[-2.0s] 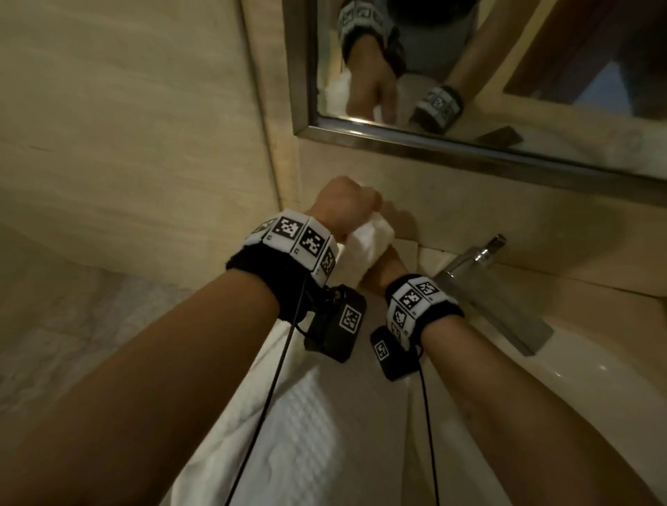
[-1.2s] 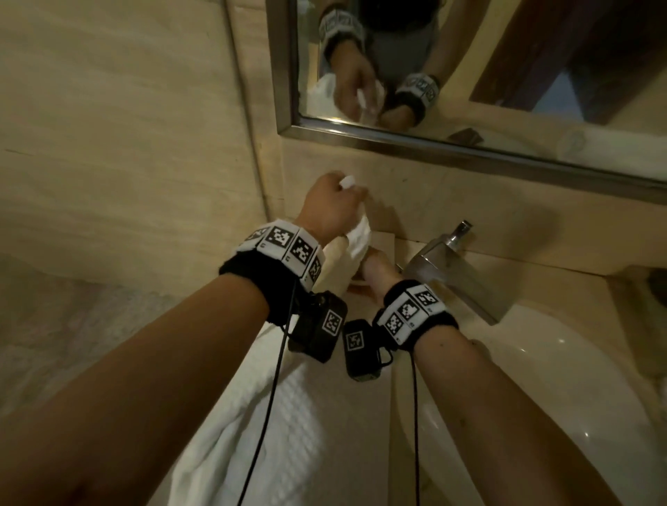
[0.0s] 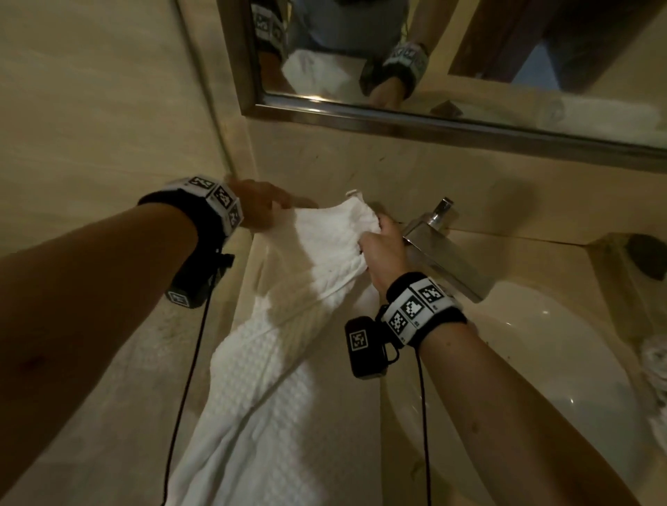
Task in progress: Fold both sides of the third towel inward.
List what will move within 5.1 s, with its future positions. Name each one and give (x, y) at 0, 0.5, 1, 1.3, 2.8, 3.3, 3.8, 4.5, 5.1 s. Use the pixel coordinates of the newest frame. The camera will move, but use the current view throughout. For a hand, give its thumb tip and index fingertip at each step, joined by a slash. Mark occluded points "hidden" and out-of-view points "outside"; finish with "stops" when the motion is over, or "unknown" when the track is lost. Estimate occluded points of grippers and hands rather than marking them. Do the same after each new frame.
white textured towel: (290, 381) (294, 367) (298, 350) (300, 346) (296, 348) (298, 356) (298, 353) (287, 397) (292, 429)
left hand: (269, 216)/(280, 209) (261, 206)/(257, 193) (264, 202)/(262, 196) (260, 201)/(258, 194) (273, 228)/(257, 221) (262, 237)/(243, 245) (258, 236)/(257, 222) (260, 338)/(257, 310) (242, 401)/(213, 390)
right hand: (364, 243)/(355, 218) (358, 257)/(357, 261) (356, 235)/(387, 229) (363, 231)/(379, 228) (368, 226)/(393, 217) (359, 234)/(379, 220) (368, 221)/(385, 212) (292, 306)/(310, 269) (280, 339)/(297, 286)

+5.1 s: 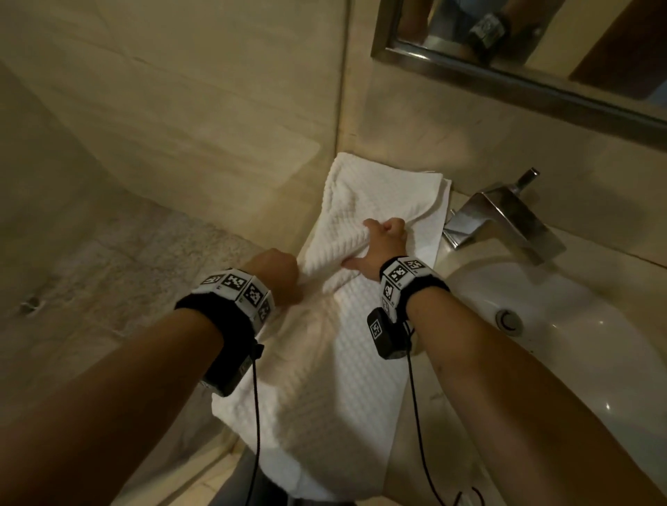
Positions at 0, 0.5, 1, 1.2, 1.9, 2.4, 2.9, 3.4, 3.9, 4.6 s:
white textured towel: (336, 332) (322, 332) (321, 340) (330, 329) (307, 369) (305, 414) (325, 373) (325, 370) (321, 365) (336, 330)
left hand: (305, 290)/(283, 278) (265, 352)/(252, 340) (251, 360)/(245, 353) (250, 393)/(237, 366) (233, 471)/(228, 454) (246, 496)/(227, 485) (245, 388)/(226, 376) (237, 374)/(236, 362) (237, 375)/(225, 366) (292, 287)/(274, 281)
right hand: (344, 258)/(368, 222) (358, 263)/(376, 225) (356, 273)/(385, 261) (288, 296)/(297, 325) (252, 397)/(285, 389) (315, 487)/(332, 450) (366, 459)/(370, 468) (367, 457)/(377, 453) (372, 456)/(375, 465) (393, 346)/(394, 328)

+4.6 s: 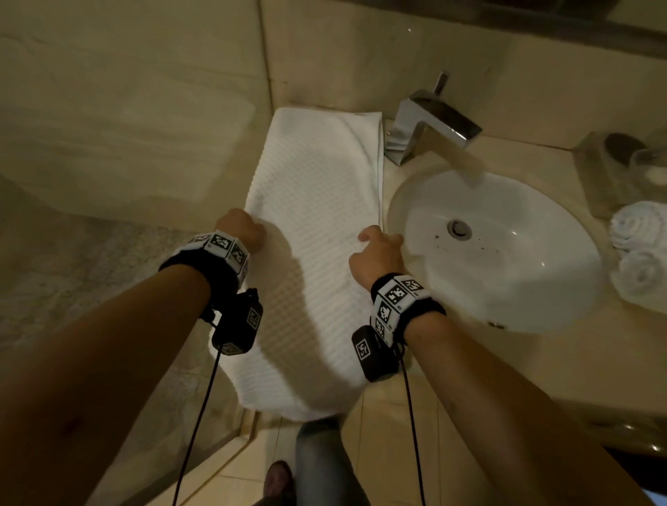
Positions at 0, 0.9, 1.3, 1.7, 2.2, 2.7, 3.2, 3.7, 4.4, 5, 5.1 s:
white textured towel: (311, 256) (315, 234) (319, 221) (318, 230) (316, 243) (314, 263) (305, 274) (301, 281) stops
left hand: (260, 225)/(242, 226) (291, 120)/(275, 120) (288, 105)/(276, 105) unknown
right hand: (364, 254)/(362, 241) (359, 140)/(381, 119) (369, 138)/(378, 133) unknown

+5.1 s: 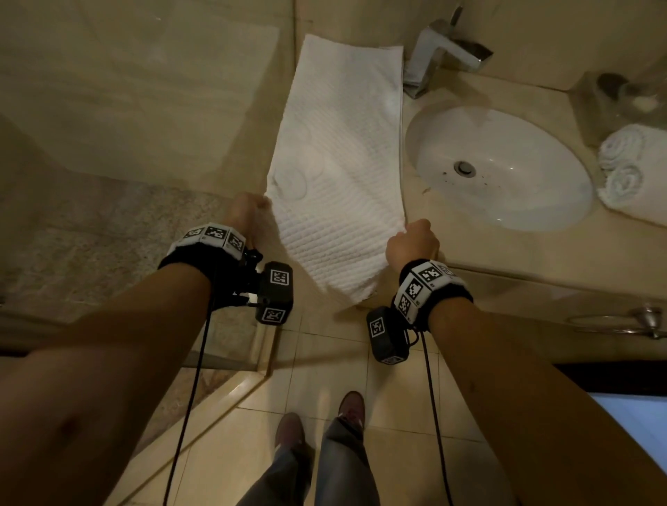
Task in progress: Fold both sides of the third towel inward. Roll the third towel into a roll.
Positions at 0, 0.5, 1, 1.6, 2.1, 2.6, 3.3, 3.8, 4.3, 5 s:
white textured towel: (337, 169) (335, 176) (332, 200) (332, 208) (333, 209) (332, 197) (333, 191) (334, 186) stops
left hand: (274, 199)/(277, 210) (291, 260)/(262, 242) (289, 322)/(282, 302) (272, 329)/(261, 320) (262, 334)/(270, 336) (256, 337)/(265, 327) (267, 303)/(251, 294) (267, 309)/(274, 301) (265, 279)/(265, 291) (253, 303)/(270, 271)
right hand: (405, 237)/(414, 230) (389, 255)/(393, 265) (357, 312)/(370, 294) (353, 333)/(359, 326) (376, 344)/(374, 340) (369, 344)/(372, 338) (377, 318)/(389, 311) (382, 332)/(371, 311) (378, 294)/(375, 303) (385, 320)/(379, 287)

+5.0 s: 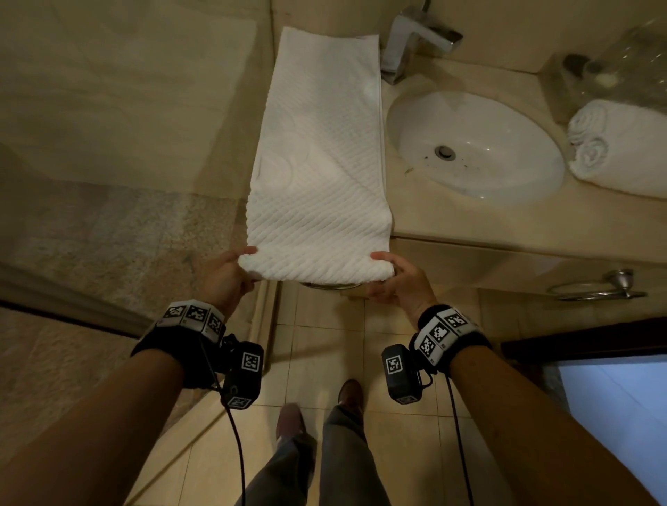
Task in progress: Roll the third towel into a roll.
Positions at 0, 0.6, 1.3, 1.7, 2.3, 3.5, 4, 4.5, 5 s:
white textured towel: (321, 162) (321, 150) (325, 139) (326, 128) (326, 125) (331, 97) (328, 90) (330, 85) (327, 79)
left hand: (248, 285)/(263, 254) (257, 251)/(258, 247) (265, 202)/(241, 207) (273, 189)/(248, 191) (303, 189)/(282, 173) (314, 164)/(306, 154) (312, 169)/(316, 139) (315, 142)/(320, 137) (318, 144)/(321, 112)
right hand: (377, 293)/(370, 262) (365, 236)/(366, 249) (376, 222)/(375, 214) (376, 199)/(377, 213) (367, 199)/(346, 173) (337, 190)/(322, 144) (319, 152)/(322, 148) (332, 159)/(322, 127) (330, 135)/(331, 126)

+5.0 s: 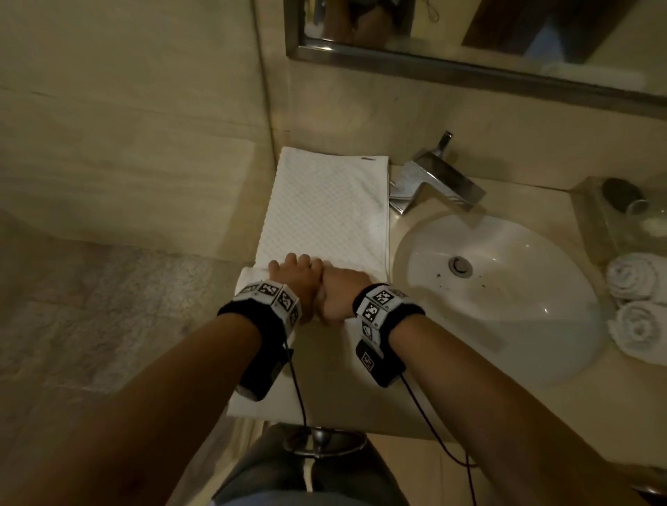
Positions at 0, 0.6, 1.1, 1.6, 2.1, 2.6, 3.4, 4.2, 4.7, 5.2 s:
white textured towel: (323, 238) (325, 235) (325, 238) (324, 235) (327, 246) (323, 259) (324, 258) (329, 261) (326, 273) (330, 268)
left hand: (309, 314)/(316, 266) (316, 306)/(311, 263) (313, 311)/(315, 269) (309, 297)/(316, 251) (312, 305)/(318, 257) (313, 321)/(314, 282) (312, 312)/(320, 261) (310, 307)/(324, 253) (312, 256)/(300, 260) (349, 265)/(323, 256)
right hand: (322, 313)/(325, 296) (320, 302)/(325, 283) (336, 326)/(322, 266) (328, 299)/(328, 257) (341, 311)/(334, 262) (345, 324)/(332, 265) (347, 306)/(331, 255) (347, 300)/(339, 255) (357, 322)/(350, 273) (361, 312)/(350, 270)

